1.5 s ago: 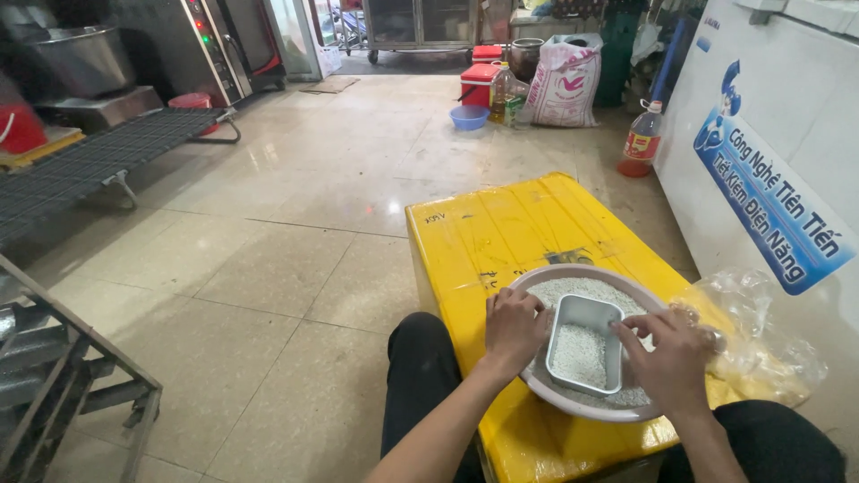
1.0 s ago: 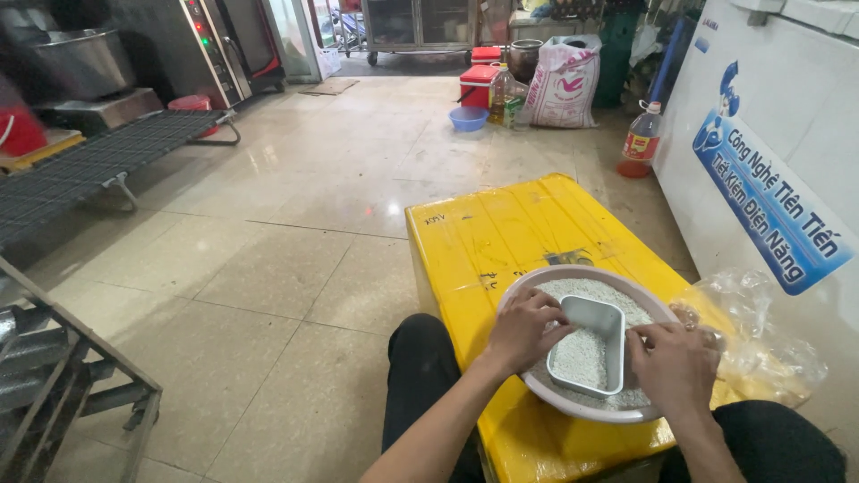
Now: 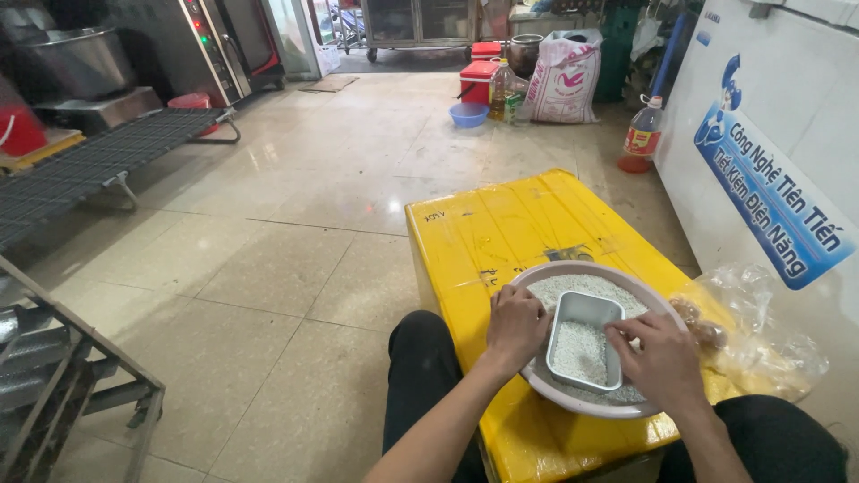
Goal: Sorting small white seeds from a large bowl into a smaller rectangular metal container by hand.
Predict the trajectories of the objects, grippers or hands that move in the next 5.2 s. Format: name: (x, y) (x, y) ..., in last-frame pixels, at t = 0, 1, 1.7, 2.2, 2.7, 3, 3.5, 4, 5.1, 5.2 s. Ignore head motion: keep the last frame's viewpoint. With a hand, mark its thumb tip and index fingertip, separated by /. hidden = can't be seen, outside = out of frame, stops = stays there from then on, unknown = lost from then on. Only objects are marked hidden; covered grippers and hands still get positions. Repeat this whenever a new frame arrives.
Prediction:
pinch of small white seeds: (608, 327) (579, 328) (639, 339) (536, 294) (563, 304) (578, 310) (638, 344) (608, 317) (633, 330) (622, 331)
left hand: (551, 313)/(540, 318) (577, 330)/(569, 327) (565, 320)/(564, 321) (475, 296)/(471, 301) (510, 309)/(518, 304) (572, 320)/(571, 317) (563, 334)/(553, 340) (550, 309)/(546, 310) (552, 330)/(545, 330) (551, 326)/(547, 326)
right hand: (612, 334)/(613, 331) (645, 332)/(648, 332) (642, 343)/(644, 343) (540, 299)/(544, 297) (603, 319)/(605, 320) (649, 349)/(654, 348) (644, 345)/(660, 349) (609, 320)/(610, 323) (632, 332)/(647, 346) (623, 334)/(634, 341)

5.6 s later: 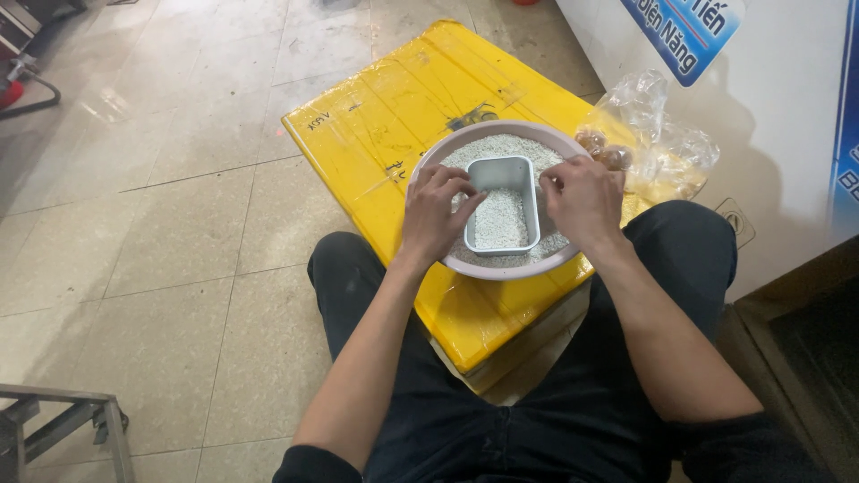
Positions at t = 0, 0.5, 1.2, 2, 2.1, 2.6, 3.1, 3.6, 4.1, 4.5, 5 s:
pinch of small white seeds: (481, 193) (539, 181) (465, 182) (493, 201) (498, 200) (496, 187) (546, 166) (525, 170) (458, 176) (473, 177) (533, 170)
left hand: (481, 194)/(474, 193) (457, 196)/(452, 197) (466, 183)/(461, 187) (493, 202)/(481, 204) (502, 201)/(488, 203) (500, 186)/(493, 189) (464, 178)/(458, 182) (459, 187)/(452, 189) (460, 176)/(450, 182) (473, 179)/(468, 182) (457, 196)/(450, 197)
right hand: (541, 180)/(543, 179) (542, 181)/(546, 182) (543, 176)/(543, 172) (542, 185)/(543, 184) (542, 187)/(543, 187) (547, 190)/(545, 187) (545, 169)/(551, 173) (530, 174)/(526, 172) (541, 177)/(544, 175) (542, 192)/(543, 189) (531, 172)/(547, 174)

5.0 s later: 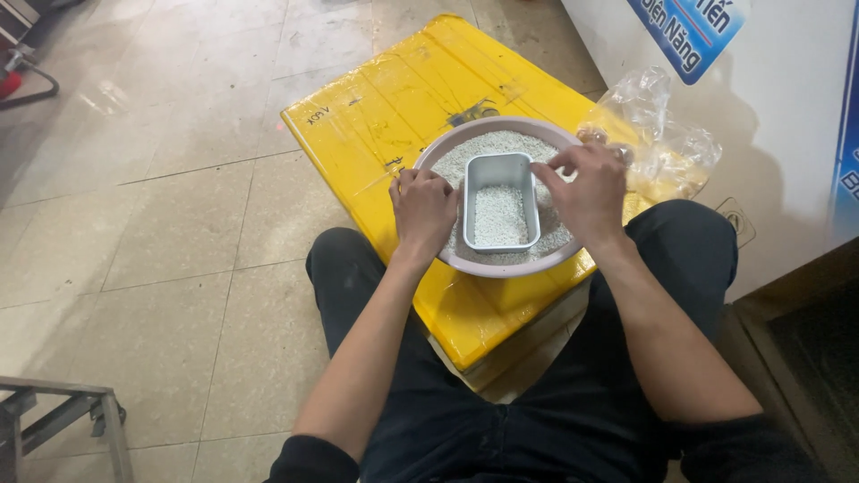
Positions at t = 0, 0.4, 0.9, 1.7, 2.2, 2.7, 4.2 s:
pinch of small white seeds: (533, 165) (451, 177) (474, 170) (528, 163) (472, 168) (535, 161) (532, 165)
left hand: (456, 192)/(450, 193) (450, 178)/(445, 183) (477, 170)/(474, 176) (450, 177)/(448, 181) (475, 177)/(471, 169) (460, 190)/(456, 190) (458, 180)/(452, 183)
right hand: (530, 167)/(547, 169) (533, 170)/(533, 167) (547, 183)/(548, 182) (531, 168)/(528, 166) (544, 186)/(545, 183) (534, 163)/(539, 169) (536, 172)/(534, 170)

